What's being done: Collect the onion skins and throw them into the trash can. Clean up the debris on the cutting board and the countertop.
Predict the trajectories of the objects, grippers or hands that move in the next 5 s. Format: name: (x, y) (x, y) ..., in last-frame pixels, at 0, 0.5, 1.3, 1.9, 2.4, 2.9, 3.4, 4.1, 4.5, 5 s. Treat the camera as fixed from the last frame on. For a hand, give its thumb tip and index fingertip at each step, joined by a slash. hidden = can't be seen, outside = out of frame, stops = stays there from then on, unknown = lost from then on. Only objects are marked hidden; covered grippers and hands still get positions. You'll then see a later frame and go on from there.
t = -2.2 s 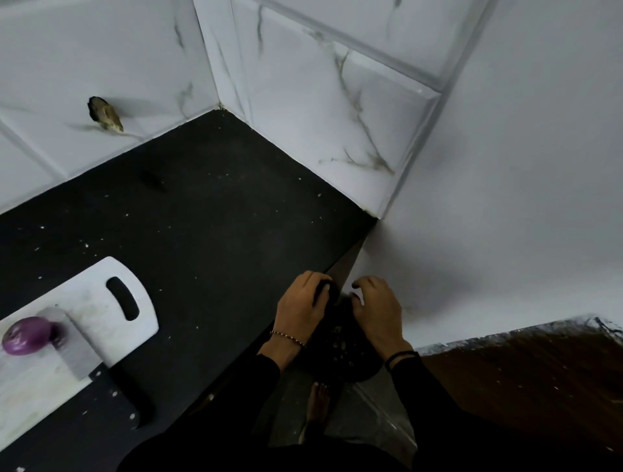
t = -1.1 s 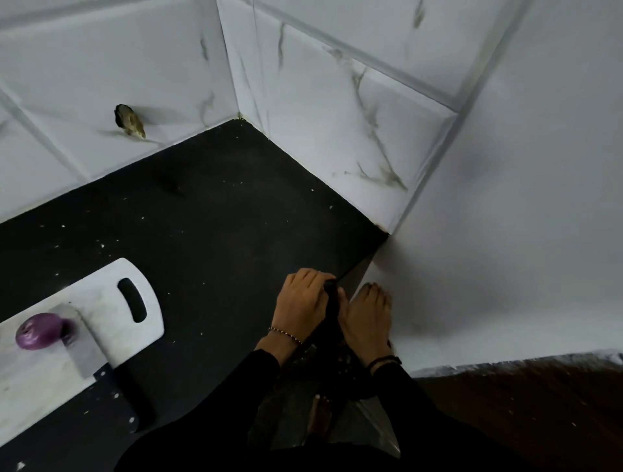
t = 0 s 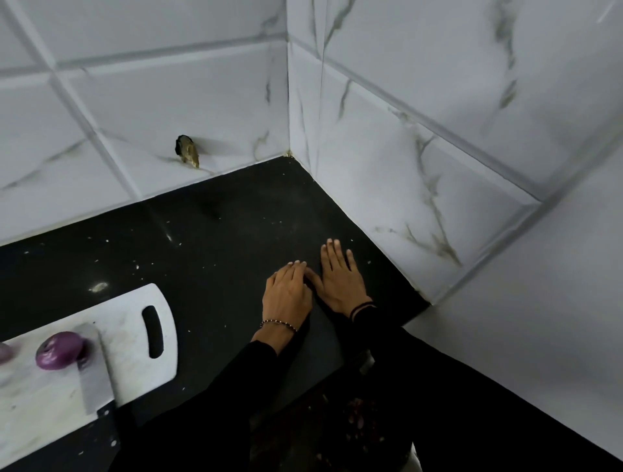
left hand: (302, 284)/(302, 262) (324, 293)/(328, 274) (373, 379)/(383, 375) (353, 368)/(359, 356) (212, 361)/(216, 360) (99, 384)/(112, 378) (93, 398)/(95, 391) outside (8, 387)/outside (14, 385)/(12, 388)
right hand: (310, 266)/(327, 245) (335, 277)/(373, 265) (388, 391)/(397, 381) (365, 368)/(360, 362) (224, 392)/(218, 356) (191, 405)/(198, 361) (167, 410)/(175, 381) (131, 374)/(151, 349) (113, 383)/(137, 360) (76, 435)/(103, 435)

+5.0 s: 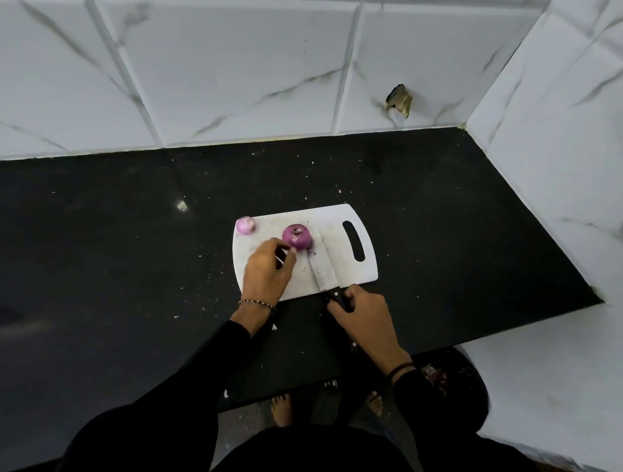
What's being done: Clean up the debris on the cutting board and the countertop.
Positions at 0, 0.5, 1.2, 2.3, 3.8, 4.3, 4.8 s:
black-handled kitchen knife: (331, 287) (345, 298) (357, 300) (341, 285) stops
left hand: (294, 250)/(289, 252) (351, 264)/(348, 260) (330, 221)/(326, 217) (353, 229)/(354, 224) (325, 206)/(324, 191) (335, 214)/(334, 198) (350, 234)/(352, 219)
right hand: (329, 300)/(346, 307) (344, 318)/(359, 329) (358, 320)/(369, 328) (371, 278)/(379, 253) (327, 201)/(332, 182) (373, 215)/(403, 206) (388, 280)/(410, 262)

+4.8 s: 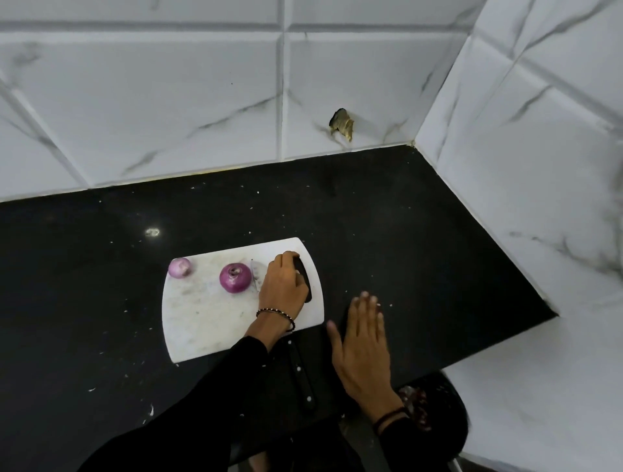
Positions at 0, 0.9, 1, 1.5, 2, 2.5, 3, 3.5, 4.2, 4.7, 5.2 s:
white plastic cutting board: (241, 298) (241, 298) (241, 298) (241, 298) (241, 298) (241, 298) (241, 298) (245, 296) (268, 274) stops
black-handled kitchen knife: (285, 334) (285, 334) (285, 334) (285, 334) (285, 334) (285, 334) (285, 334) (285, 334) (315, 297) (319, 309) (319, 309)
large purple onion: (236, 277) (236, 277) (236, 277) (236, 277) (236, 277) (236, 277) (236, 277) (236, 277) (236, 277) (255, 255) (267, 264)
small pale pink onion: (179, 268) (179, 268) (179, 268) (179, 268) (179, 268) (179, 268) (179, 268) (179, 268) (179, 268) (203, 250) (235, 266)
left hand: (294, 271)/(295, 254) (389, 322)/(394, 307) (411, 341)/(418, 328) (438, 366)/(452, 360) (368, 298)/(372, 286) (314, 296)/(321, 281) (240, 289)/(245, 279) (179, 300)/(161, 288) (207, 277)/(194, 265) (213, 257)/(199, 245) (249, 269)/(231, 259)
right hand: (333, 321)/(359, 296) (411, 348)/(444, 336) (434, 359)/(468, 352) (479, 408)/(474, 390) (352, 331)/(363, 297) (385, 298)/(413, 290) (293, 295)/(300, 287) (266, 307)/(282, 291) (295, 274)/(307, 256) (246, 269)/(264, 238) (260, 277)/(274, 247)

